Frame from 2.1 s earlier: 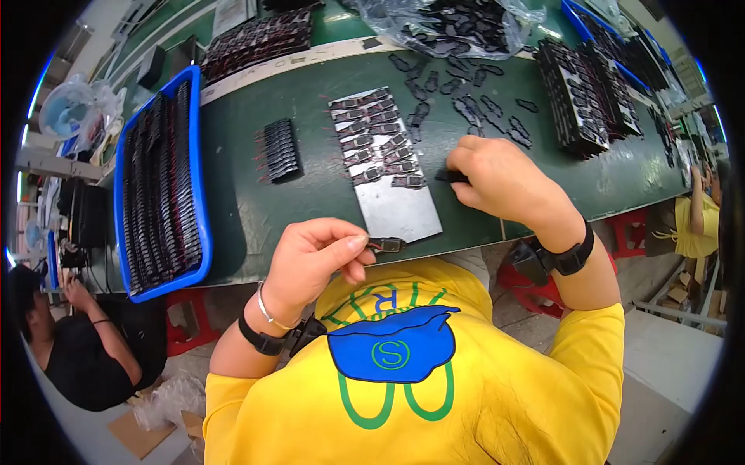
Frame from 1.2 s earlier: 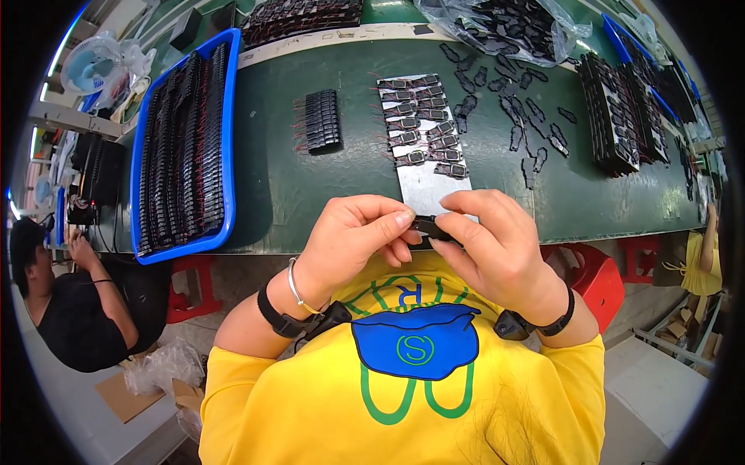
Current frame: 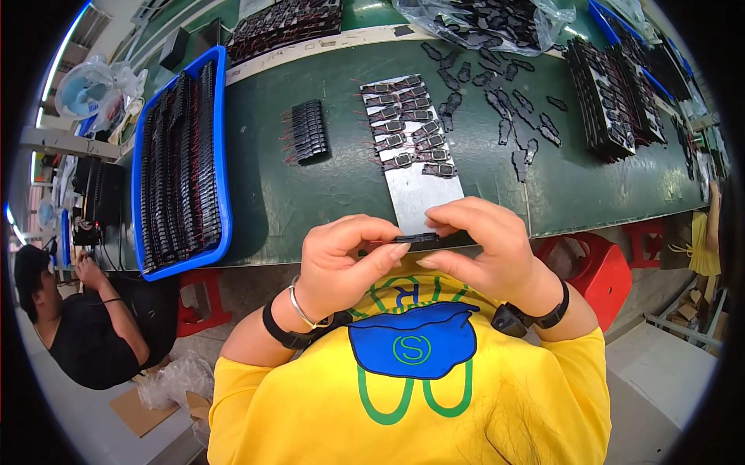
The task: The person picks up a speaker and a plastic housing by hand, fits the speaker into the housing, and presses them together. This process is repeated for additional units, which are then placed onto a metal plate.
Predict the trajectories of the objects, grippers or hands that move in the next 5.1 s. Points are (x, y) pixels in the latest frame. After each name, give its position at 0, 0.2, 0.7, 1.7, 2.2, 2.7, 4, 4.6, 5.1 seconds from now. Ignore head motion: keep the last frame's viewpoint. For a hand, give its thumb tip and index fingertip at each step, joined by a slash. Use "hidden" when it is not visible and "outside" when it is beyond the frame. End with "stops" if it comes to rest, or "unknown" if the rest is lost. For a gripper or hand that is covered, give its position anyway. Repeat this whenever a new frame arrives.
black speaker module with red wires: (416, 239) (417, 243) (419, 245) (318, 170) (315, 162) stops
black plastic housing: (416, 237) (417, 241) (419, 244) (318, 169) (315, 161) stops
black speaker module with red wires: (439, 170) (439, 170) (439, 170) (441, 171) (435, 200) (419, 230) (413, 227) (415, 229) (411, 234)
left hand: (397, 250)/(398, 239) (398, 253)/(398, 240) (405, 260)/(404, 243) (307, 183)/(306, 174) (301, 172)/(294, 155) (397, 231)/(401, 221) (404, 233)/(407, 223) (405, 222)/(411, 223) (391, 222)/(401, 226)
right hand: (432, 251)/(433, 219) (429, 262)/(428, 232) (431, 254)/(436, 242) (459, 178)/(463, 161) (451, 209)/(455, 193) (428, 244)/(432, 219) (432, 240)/(427, 223) (437, 244)/(428, 226) (431, 241)/(425, 227)

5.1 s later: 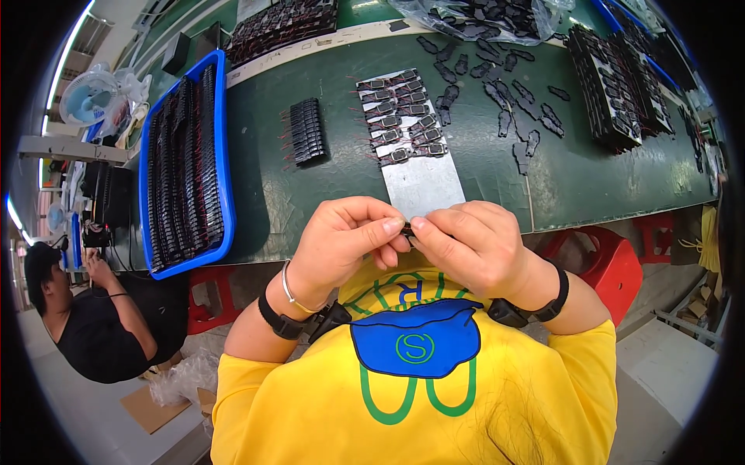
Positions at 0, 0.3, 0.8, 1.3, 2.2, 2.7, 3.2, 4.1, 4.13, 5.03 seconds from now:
black speaker module with red wires: (409, 230) (420, 230) (409, 225) (409, 225) (420, 221) (421, 219) (421, 217) (407, 218) (407, 218) (405, 229)
black plastic housing: (520, 158) (520, 158) (520, 158) (517, 160) (510, 163) (498, 159) (478, 193) (401, 215) (401, 215) (403, 224)
left hand: (389, 218)/(399, 222) (390, 217)/(399, 219) (379, 217)/(388, 217) (377, 213)/(386, 214) (394, 211)/(401, 215) unknown
right hand: (429, 237)/(421, 222) (431, 238)/(432, 211) (552, 168)/(550, 155) (530, 161)/(521, 150) (514, 168)/(515, 155) (519, 170)/(510, 154) (491, 206)/(479, 181) (436, 240)/(419, 204) (436, 240)/(418, 203) (421, 244)/(410, 222)

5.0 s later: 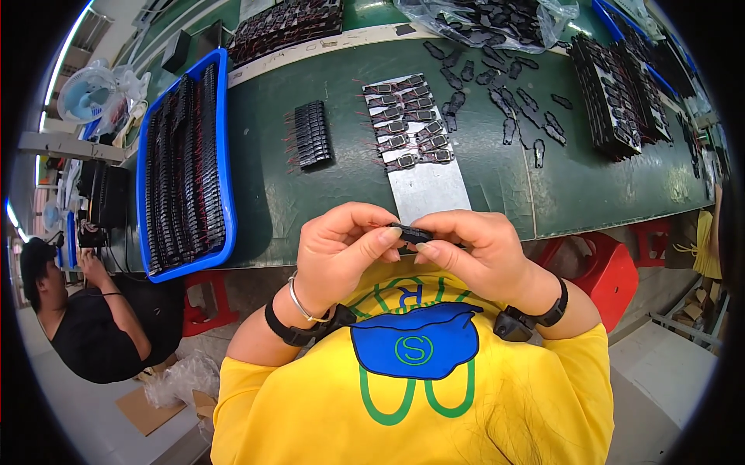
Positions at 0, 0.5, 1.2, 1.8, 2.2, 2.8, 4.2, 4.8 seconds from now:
black speaker module with red wires: (411, 235) (411, 238) (417, 247) (417, 248) (410, 246) (412, 237) (318, 169) (318, 169)
black plastic housing: (411, 231) (411, 235) (417, 245) (417, 246) (410, 244) (412, 236) (318, 168) (318, 168)
black speaker module with red wires: (402, 162) (402, 162) (402, 162) (402, 162) (402, 162) (402, 162) (399, 170) (407, 220)
left hand: (389, 233)/(391, 220) (394, 238)/(395, 227) (395, 243)/(398, 227) (403, 249)/(407, 230) (388, 251)/(393, 233) (381, 226)/(396, 214) (361, 209)/(359, 192) (392, 213)/(399, 208)
right hand: (427, 250)/(416, 228) (423, 249)/(423, 230) (431, 253)/(428, 245) (429, 256)/(428, 242) (426, 255)/(433, 243) (434, 241)/(437, 241) (420, 178)/(414, 161) (419, 232)/(414, 209)

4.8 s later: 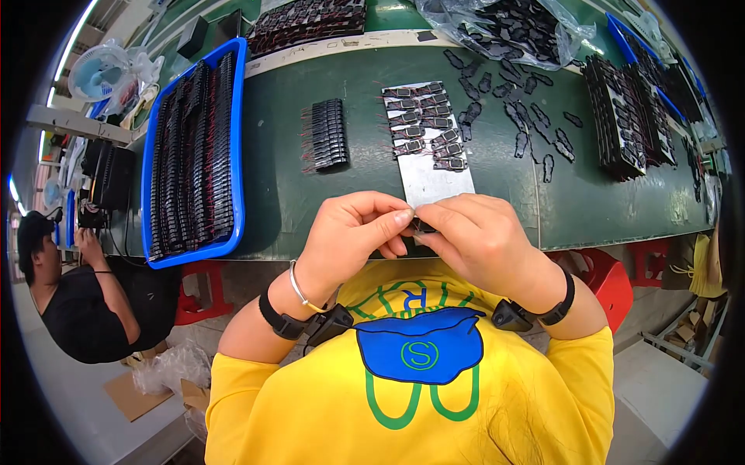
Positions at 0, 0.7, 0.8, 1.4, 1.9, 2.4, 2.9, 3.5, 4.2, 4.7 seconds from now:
black speaker module with red wires: (419, 224) (426, 222) (426, 222) (427, 229) (419, 236) (420, 239) (432, 232) (425, 225) (432, 229) (425, 242)
black plastic housing: (547, 167) (547, 167) (547, 167) (547, 167) (547, 167) (537, 150) (513, 209) (431, 228) (434, 227) (427, 238)
left hand: (404, 216)/(410, 211) (400, 220)/(408, 208) (399, 214)/(410, 208) (409, 216)/(416, 221) (385, 220)/(393, 222) (389, 224)/(397, 225) (401, 215)/(409, 218) (404, 211)/(414, 217) (414, 224)/(421, 225) (403, 248)/(403, 232)
right hand: (428, 236)/(426, 214) (442, 239)/(441, 225) (443, 238)/(441, 224) (445, 247)/(441, 231) (540, 161)/(546, 148) (536, 160)/(542, 150) (513, 222)/(517, 194) (445, 245)/(448, 220) (447, 238)/(446, 218) (436, 260)/(441, 228)

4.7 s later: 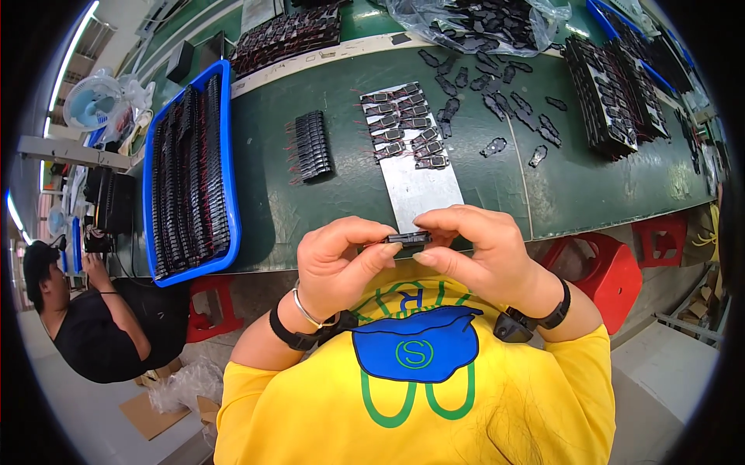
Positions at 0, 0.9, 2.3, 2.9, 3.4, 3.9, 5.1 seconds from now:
black speaker module with red wires: (407, 241) (406, 255) (372, 239) (315, 180) stops
black plastic housing: (407, 237) (405, 253) (370, 237) (315, 178) stops
black speaker module with red wires: (389, 150) (389, 150) (389, 150) (389, 152) (372, 176) (396, 228) (404, 224)
left hand: (390, 249)/(388, 234) (401, 261)/(393, 247) (359, 243)/(360, 233) (309, 188)/(303, 178) (352, 215)/(349, 200) (379, 221)/(383, 213) (386, 233)/(391, 219)
right hand: (423, 258)/(424, 226) (418, 261)/(425, 250) (406, 244)/(414, 237) (413, 158)/(407, 140) (395, 185)/(386, 169) (408, 236)/(398, 214) (426, 241)/(417, 225)

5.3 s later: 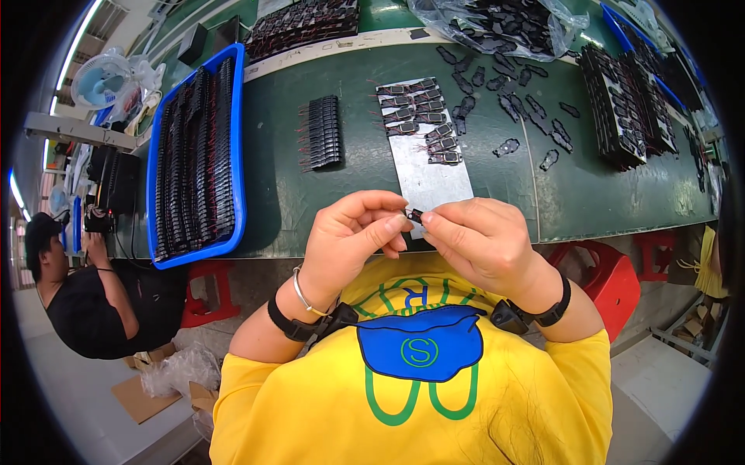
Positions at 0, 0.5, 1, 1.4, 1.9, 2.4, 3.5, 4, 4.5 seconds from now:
black speaker module with red wires: (417, 216) (416, 220) (418, 241) (411, 243) (411, 242) (413, 242) hidden (421, 224) (413, 223)
black plastic housing: (506, 146) (506, 146) (506, 146) (501, 153) (505, 149) (516, 169) (507, 155) (499, 204) (424, 224)
left hand: (394, 217)/(402, 207) (404, 211)/(411, 213) (391, 221)/(399, 227) (382, 225)/(391, 228) stops
right hand: (438, 234)/(432, 219) (442, 242)/(430, 223) (456, 231)/(456, 210) (513, 160)/(505, 144) (521, 158)/(515, 148) (530, 142)/(524, 134) (519, 164)/(521, 153) (499, 214)/(505, 196) (437, 240)/(440, 221)

